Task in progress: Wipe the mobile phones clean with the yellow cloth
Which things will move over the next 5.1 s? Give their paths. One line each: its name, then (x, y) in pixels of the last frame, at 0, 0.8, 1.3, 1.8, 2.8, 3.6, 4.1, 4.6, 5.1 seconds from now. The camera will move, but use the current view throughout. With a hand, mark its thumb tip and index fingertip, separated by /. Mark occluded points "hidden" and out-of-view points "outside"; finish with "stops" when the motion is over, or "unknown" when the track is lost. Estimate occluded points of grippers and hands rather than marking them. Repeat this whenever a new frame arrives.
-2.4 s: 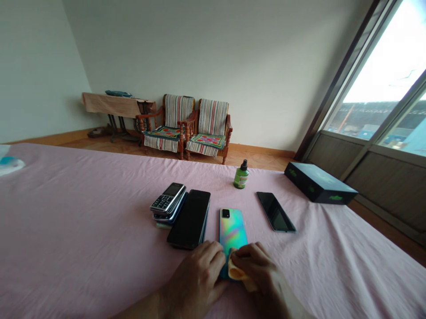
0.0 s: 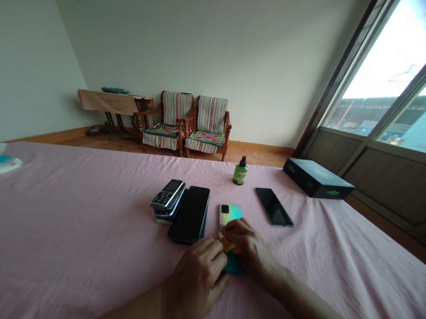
yellow cloth: (226, 242) (229, 213) (223, 209) (224, 231) (229, 208) (245, 233) (250, 232) (243, 244) (264, 218)
iridescent blue-green smartphone: (232, 236) (232, 236) (232, 236) (232, 236) (232, 236) (238, 239) (237, 232) (236, 229) (243, 239)
left hand: (222, 274)/(230, 273) (225, 276)/(229, 273) (225, 275)/(229, 273) (222, 276)/(230, 267) (226, 277)/(228, 266) (223, 271)/(235, 246) (233, 270)/(229, 225) (230, 250)/(227, 231) (235, 241)/(226, 250)
right hand: (227, 243)/(219, 245) (236, 214)/(225, 214) (226, 208)/(216, 210) (227, 228)/(217, 232) (234, 208)/(223, 208) (240, 232)/(239, 240) (244, 225)/(239, 228) (237, 247)/(235, 251) (259, 217)/(256, 216)

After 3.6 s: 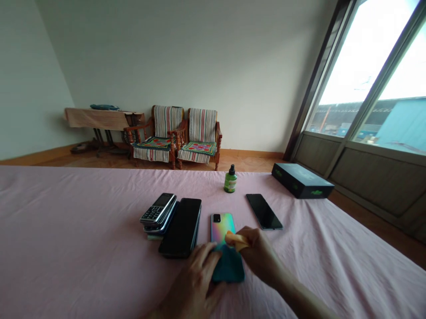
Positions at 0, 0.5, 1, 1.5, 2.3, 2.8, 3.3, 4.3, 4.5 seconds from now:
yellow cloth: (236, 240) (239, 238) (233, 251) (253, 223) (291, 209) (278, 211) (277, 211) (252, 232) (263, 233)
iridescent blue-green smartphone: (226, 245) (224, 239) (223, 236) (230, 245) (266, 208) (261, 208) (261, 208) (265, 210) (265, 210)
left hand: (217, 282)/(227, 254) (226, 279)/(220, 234) (221, 259)/(219, 240) (226, 249)/(219, 260) (268, 207)/(264, 207) (262, 214)/(257, 211) (263, 227)/(259, 211) (188, 251)/(189, 226) (191, 249)/(189, 225)
right hand: (232, 240)/(231, 248) (233, 232)/(229, 236) (228, 255)/(225, 259) (248, 223)/(246, 222) (285, 203)/(283, 211) (273, 207)/(272, 210) (274, 207)/(273, 209) (250, 227)/(253, 241) (263, 227)/(267, 242)

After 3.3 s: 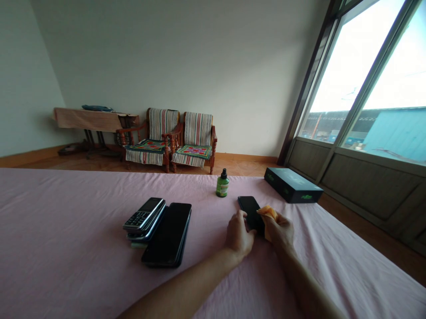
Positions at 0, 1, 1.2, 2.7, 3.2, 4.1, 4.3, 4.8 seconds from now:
yellow cloth: (268, 216) (241, 239) (253, 239) (242, 241) (213, 262) (207, 253) (209, 264) (205, 238)
large black smartphone: (168, 231) (173, 231) (173, 231) (223, 266) (220, 269) stops
left hand: (253, 233)/(250, 217) (174, 260)/(176, 233) (178, 258)/(176, 232) (220, 316)/(217, 288) outside/(215, 298) outside/(215, 299) outside/(215, 302) outside/(216, 297)
right hand: (264, 212)/(263, 214) (240, 233)/(243, 249) (253, 234)/(257, 249) (244, 237)/(233, 236) (214, 258)/(208, 269) (213, 250)/(204, 260) (211, 261)/(205, 273) (211, 236)/(205, 245)

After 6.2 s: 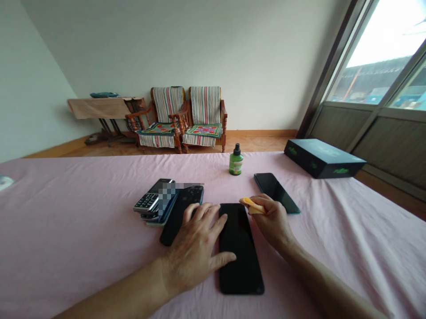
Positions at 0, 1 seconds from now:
yellow cloth: (252, 206) (242, 211)
left hand: (239, 257)/(231, 218) (238, 313)/(233, 262)
right hand: (251, 208)/(241, 204) (244, 210)/(232, 207)

